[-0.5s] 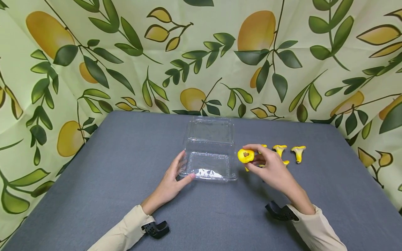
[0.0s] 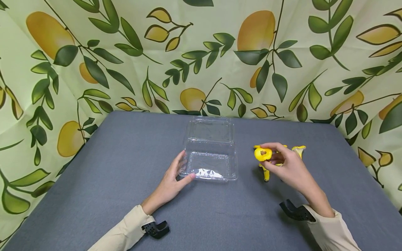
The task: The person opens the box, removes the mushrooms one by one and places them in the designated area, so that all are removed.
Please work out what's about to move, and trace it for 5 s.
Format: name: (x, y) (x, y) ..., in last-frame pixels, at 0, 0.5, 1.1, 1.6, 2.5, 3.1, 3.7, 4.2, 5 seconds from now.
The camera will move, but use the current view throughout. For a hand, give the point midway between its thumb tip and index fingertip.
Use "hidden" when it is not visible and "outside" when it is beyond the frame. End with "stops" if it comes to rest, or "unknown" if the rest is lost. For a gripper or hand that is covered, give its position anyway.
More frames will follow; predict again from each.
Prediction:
yellow chanterelle mushroom: (263, 154) (272, 155) (286, 158) (297, 162) (301, 169) stops
right hand: (264, 157) (274, 156) (289, 160) (298, 162) (302, 168) (303, 168) (303, 167) (306, 167) (310, 167)

